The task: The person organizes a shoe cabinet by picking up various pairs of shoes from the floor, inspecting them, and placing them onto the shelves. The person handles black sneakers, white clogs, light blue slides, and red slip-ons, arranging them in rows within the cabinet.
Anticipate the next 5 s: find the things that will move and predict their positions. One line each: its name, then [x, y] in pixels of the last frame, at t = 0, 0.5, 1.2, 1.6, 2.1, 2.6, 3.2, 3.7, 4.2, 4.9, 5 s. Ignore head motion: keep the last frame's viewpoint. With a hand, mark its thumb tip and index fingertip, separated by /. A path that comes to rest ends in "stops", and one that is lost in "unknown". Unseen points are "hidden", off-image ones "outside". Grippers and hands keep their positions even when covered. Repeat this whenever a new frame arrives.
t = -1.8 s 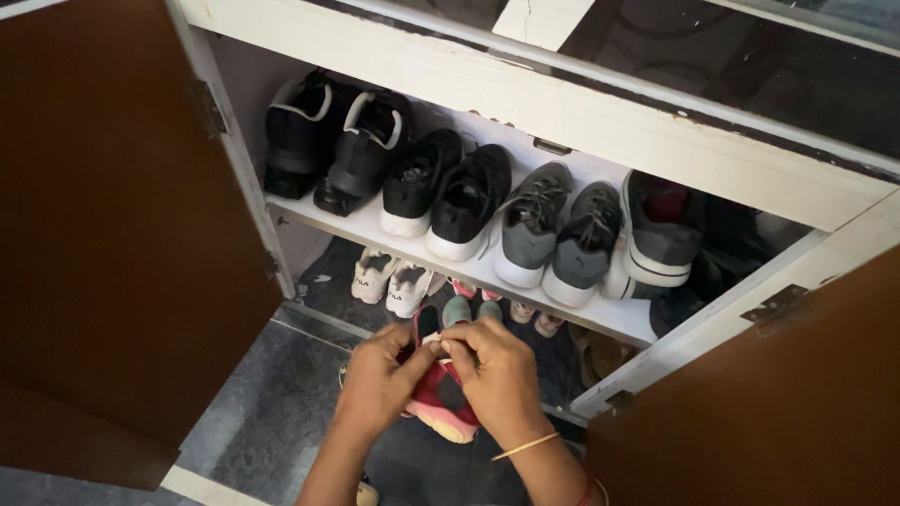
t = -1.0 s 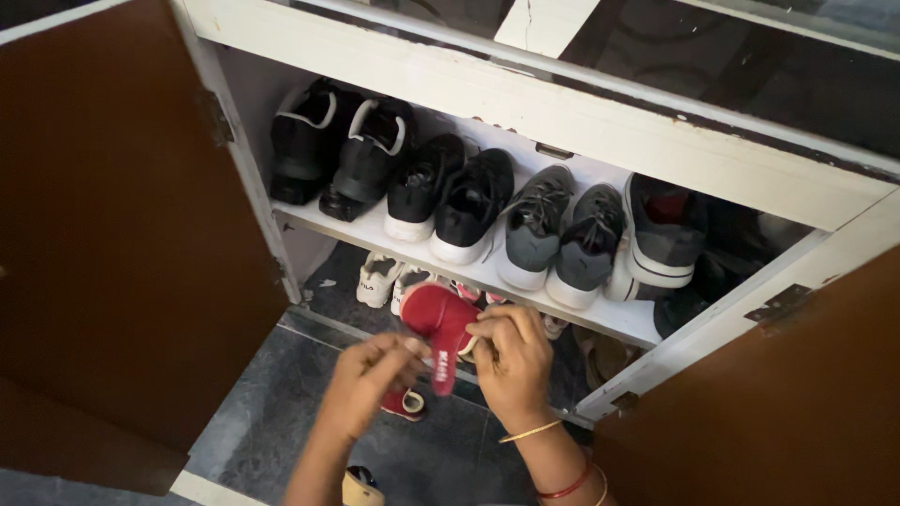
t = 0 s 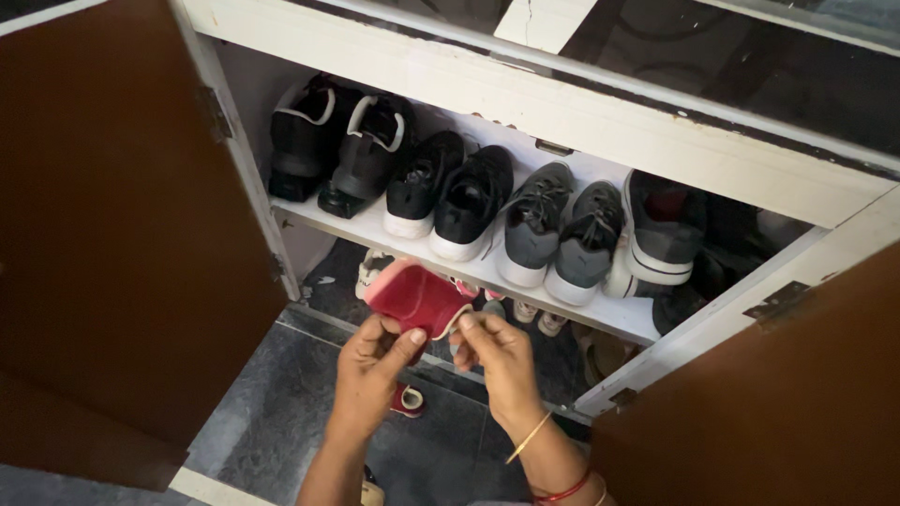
small red child's shoe with strap: [419, 299] [430, 304] [431, 306] [418, 303] [429, 326] [439, 322] [423, 320] [426, 325] stops
left hand: [417, 334]/[409, 333] [430, 343]/[425, 344] [436, 343]/[436, 348] [421, 334]/[423, 334] [418, 334]/[424, 340] [437, 348]/[400, 309] [439, 360]/[411, 290] [432, 363]/[408, 319] [400, 343]/[391, 322] [420, 348]/[422, 344] [422, 350]/[424, 344]
right hand: [469, 319]/[457, 325] [482, 313]/[474, 327] [465, 323]/[465, 340] [464, 325]/[457, 339] [433, 364]/[443, 298] [470, 320]/[459, 293] [440, 347]/[439, 314] [451, 330]/[457, 320] [452, 330]/[461, 330] stops

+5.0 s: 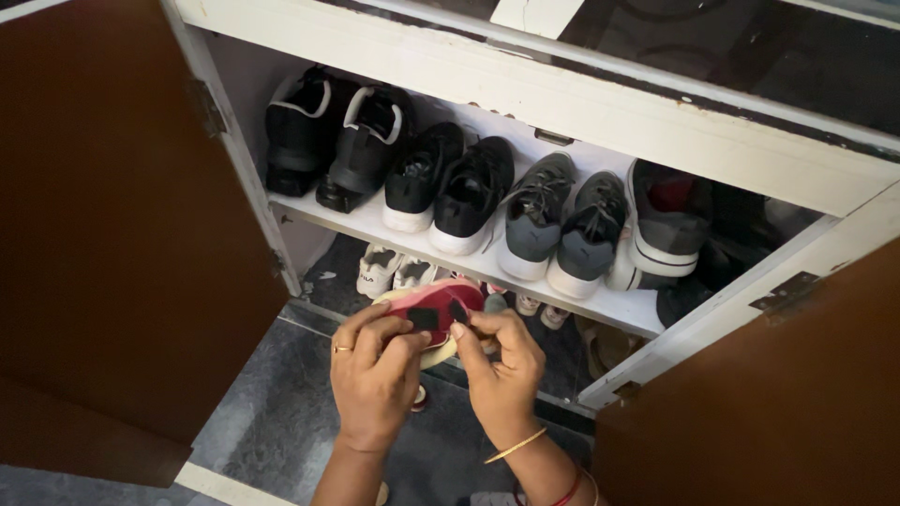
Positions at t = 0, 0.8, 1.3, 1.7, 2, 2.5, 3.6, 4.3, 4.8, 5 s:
small red child's shoe with strap: [430, 315] [427, 321] [424, 325] [417, 334] [421, 335] [405, 305] [439, 304] [412, 323] [431, 352] [461, 334]
left hand: [421, 344]/[422, 338] [423, 347]/[420, 342] [416, 347]/[416, 330] [397, 343]/[407, 309] [394, 340]/[397, 315] [378, 321]/[371, 307] [421, 329]/[412, 301] [409, 331]/[377, 302] [429, 348]/[403, 334] [455, 343]/[429, 337]
right hand: [455, 326]/[465, 319] [441, 337]/[442, 326] [439, 340]/[428, 325] [425, 351]/[423, 317] [423, 354]/[428, 315] [406, 358]/[426, 310] [451, 338]/[464, 272] [420, 356]/[432, 316] [436, 359]/[435, 353] [470, 338]/[462, 336]

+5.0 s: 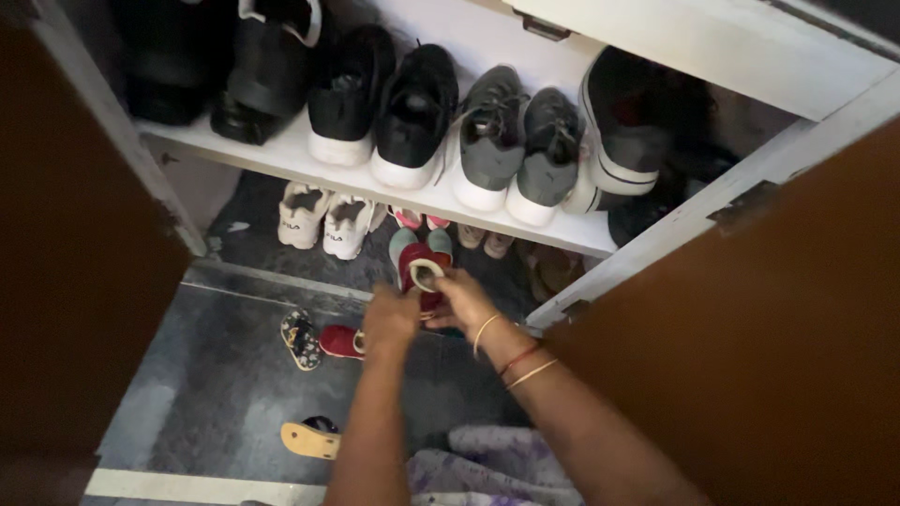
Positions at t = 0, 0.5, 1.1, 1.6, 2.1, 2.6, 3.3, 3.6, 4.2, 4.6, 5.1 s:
small red child's shoe with strap: [422, 275] [500, 284] stops
small red child's shoe with strap: [343, 342] [343, 342] [343, 342] [343, 342] [343, 342] [373, 346] [379, 256] [398, 248] [435, 255] [439, 265] [455, 251]
left hand: [417, 286]/[385, 283] [506, 305]/[493, 280] [499, 304]/[491, 297] [473, 301]/[457, 297] [396, 292]/[371, 291] [393, 288]/[368, 288] [359, 248]/[352, 261] [381, 263]/[366, 239] [435, 283]/[421, 240] [421, 282]/[432, 249] [471, 294]/[445, 237]
right hand: [433, 279]/[423, 278] [508, 300]/[507, 306] [510, 278]/[522, 286] [479, 269]/[486, 266] [378, 337]/[373, 327] [386, 340]/[380, 330] [400, 287]/[399, 279] [460, 330]/[458, 312] [487, 318]/[490, 315] [473, 314]/[489, 257] [504, 290]/[503, 258]

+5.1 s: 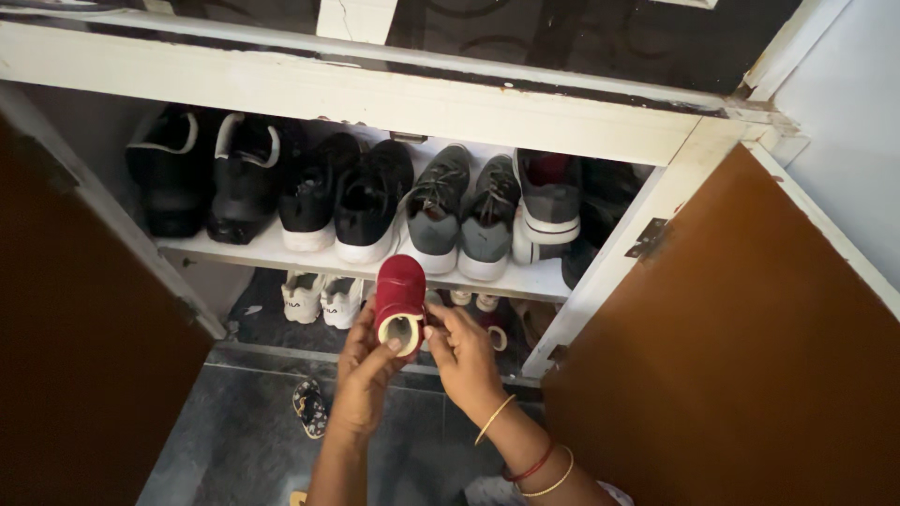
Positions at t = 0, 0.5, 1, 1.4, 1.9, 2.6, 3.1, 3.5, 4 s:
small red child's shoe with strap: [399, 305] [398, 299] [375, 308] [358, 311] [372, 320] [392, 307] [387, 308] [368, 304] [372, 306]
left hand: [394, 339]/[380, 295] [383, 332]/[377, 290] [345, 321]/[365, 300] [331, 325]/[349, 308] [326, 321]/[362, 314] [362, 345]/[354, 312] [384, 347]/[364, 316] [375, 335]/[360, 322] [368, 333]/[363, 321]
right hand: [428, 332]/[425, 306] [431, 325]/[424, 294] [380, 345]/[385, 305] [361, 342]/[362, 304] [382, 322]/[400, 265] [409, 304]/[425, 273] [422, 299]/[431, 268] [385, 329]/[377, 310] [382, 331]/[377, 310]

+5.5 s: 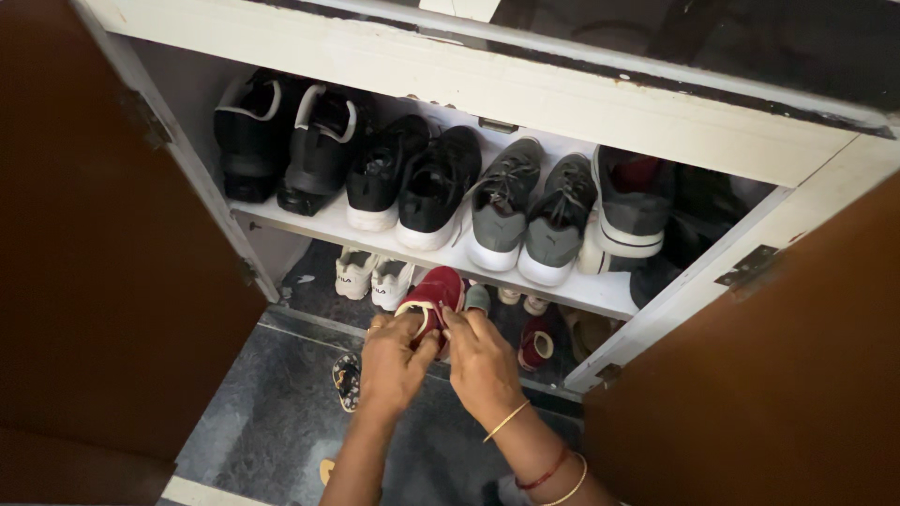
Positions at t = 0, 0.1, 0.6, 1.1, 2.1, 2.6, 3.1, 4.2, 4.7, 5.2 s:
small red child's shoe with strap: [432, 302] [431, 304] [433, 309] [436, 313] [466, 348] [459, 335] [456, 329] [447, 315] [436, 309] [390, 290]
left hand: [434, 337]/[426, 330] [436, 337]/[426, 329] [435, 337]/[427, 325] [434, 335]/[428, 326] [470, 360]/[460, 337] [456, 340]/[449, 332] [447, 342]/[439, 337] [434, 336]/[439, 333] [415, 326]/[430, 330] [389, 312]/[394, 315]
right hand: [451, 334]/[447, 310] [452, 335]/[446, 311] [459, 318]/[450, 305] [451, 324]/[448, 314] [488, 302]/[485, 294] [476, 310]/[481, 304] [477, 314]/[485, 308] [459, 333]/[457, 328] [453, 336]/[439, 319] [431, 366]/[405, 336]

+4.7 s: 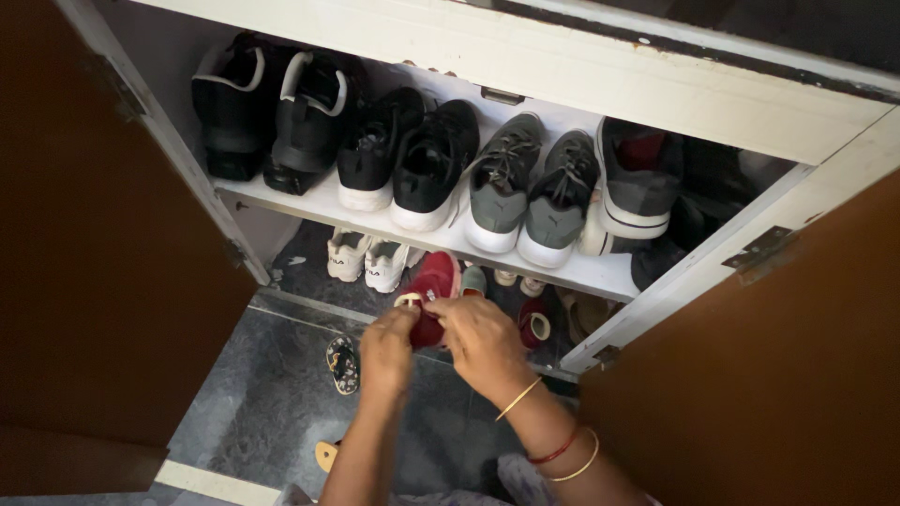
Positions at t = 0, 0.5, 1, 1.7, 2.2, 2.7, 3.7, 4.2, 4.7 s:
small red child's shoe with strap: [430, 295] [382, 275] [424, 274] [429, 275] [437, 270] [437, 271] [437, 282] [437, 277] [423, 286]
left hand: [409, 312]/[424, 316] [381, 298]/[387, 300] [427, 317]/[424, 292] [426, 320]/[427, 293] [422, 310]/[413, 286] [430, 311]/[408, 269] [397, 292]/[394, 284] [431, 302]/[418, 301] [422, 314]/[402, 306]
right hand: [448, 323]/[434, 306] [425, 354]/[398, 323] [438, 319]/[445, 279] [442, 317]/[443, 280] [446, 311]/[456, 268] [449, 311]/[456, 273] [454, 309]/[465, 272] [450, 311]/[467, 273] [438, 323]/[447, 282]

